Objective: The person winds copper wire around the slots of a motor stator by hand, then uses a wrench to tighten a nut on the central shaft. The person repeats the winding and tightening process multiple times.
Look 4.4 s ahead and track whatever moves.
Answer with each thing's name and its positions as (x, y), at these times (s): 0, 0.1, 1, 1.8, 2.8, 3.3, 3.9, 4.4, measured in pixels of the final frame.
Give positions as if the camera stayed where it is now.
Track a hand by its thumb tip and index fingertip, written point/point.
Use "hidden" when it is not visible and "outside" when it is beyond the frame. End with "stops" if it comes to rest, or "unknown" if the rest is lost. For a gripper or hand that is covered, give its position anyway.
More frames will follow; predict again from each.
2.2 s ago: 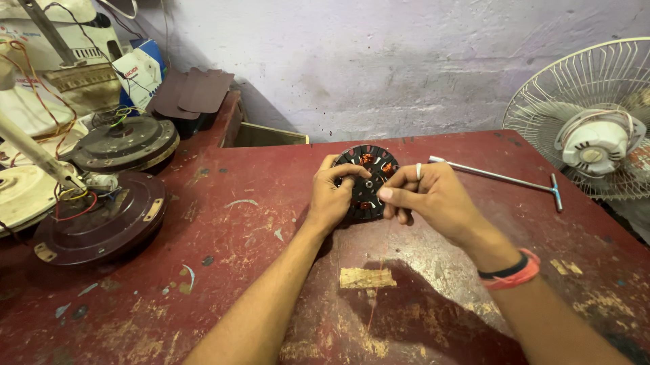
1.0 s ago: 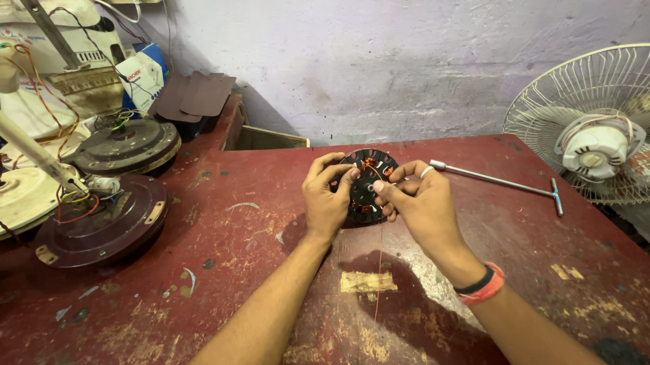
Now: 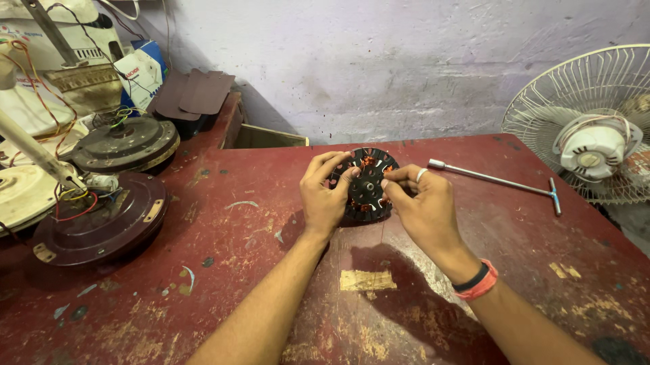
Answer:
thin copper wire: (380, 180) (380, 180) (374, 176) (378, 165) (384, 229) (373, 179) (371, 182) (382, 190)
left hand: (357, 167)/(348, 151) (358, 169)/(348, 151) (363, 171)/(346, 152) (360, 169)/(357, 157) (355, 168)/(358, 160) (353, 168)/(355, 159) (354, 169)/(356, 162) (354, 169)/(357, 164)
right hand: (387, 183)/(383, 180) (386, 180)/(383, 177) (377, 181)/(378, 171) (385, 166)/(388, 161) (384, 182)/(381, 173) (381, 184)/(374, 184) (380, 191)/(375, 190) (392, 195)/(394, 203)

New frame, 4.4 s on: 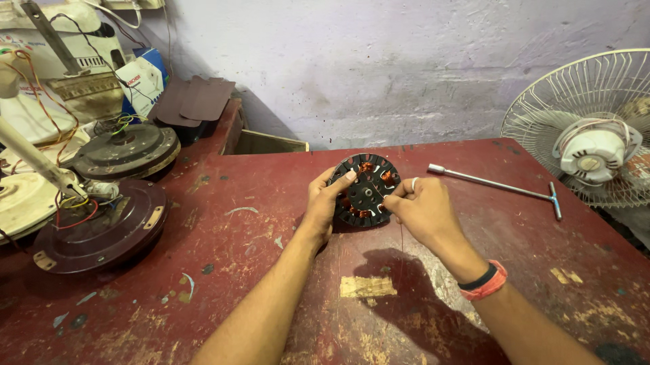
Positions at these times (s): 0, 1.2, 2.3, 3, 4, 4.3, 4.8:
thin copper wire: (380, 195) (381, 204) (348, 243) (349, 245) (358, 246) (357, 243) (353, 241)
left hand: (352, 174)/(356, 169) (354, 175)/(356, 171) (353, 176)/(357, 171) (353, 172)/(348, 157) (359, 175)/(358, 161) (357, 171)/(360, 162) (358, 171)/(364, 168)
right hand: (390, 199)/(393, 207) (397, 220)/(401, 224) (368, 339)/(375, 333) (420, 176)/(415, 181) (409, 147)/(415, 135) (378, 160)/(386, 138) (373, 172)/(379, 147)

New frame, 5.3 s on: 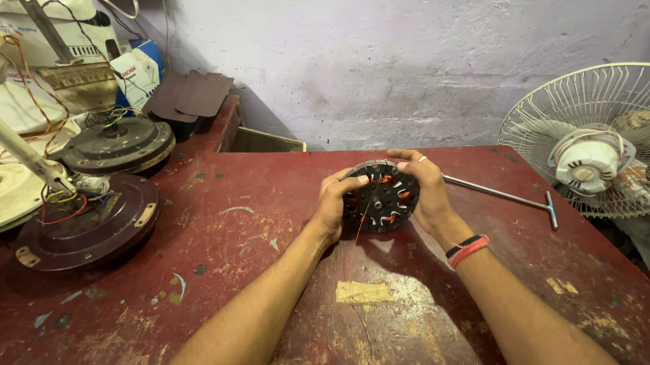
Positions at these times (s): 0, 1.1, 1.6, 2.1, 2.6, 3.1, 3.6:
thin copper wire: (357, 237) (357, 238) (358, 242) (359, 244) (358, 246) (366, 263) (362, 209)
left hand: (362, 179)/(374, 170) (363, 179)/(373, 172) (363, 178)/(372, 172) (363, 176)/(373, 171) (359, 171)/(366, 167) (352, 193)/(376, 179) (353, 193)/(375, 182)
right hand: (404, 166)/(390, 154) (387, 174)/(399, 154) (380, 181)/(392, 149) (384, 176)/(394, 155) (386, 190)/(381, 183) (379, 244)/(372, 249) (375, 229)/(369, 223)

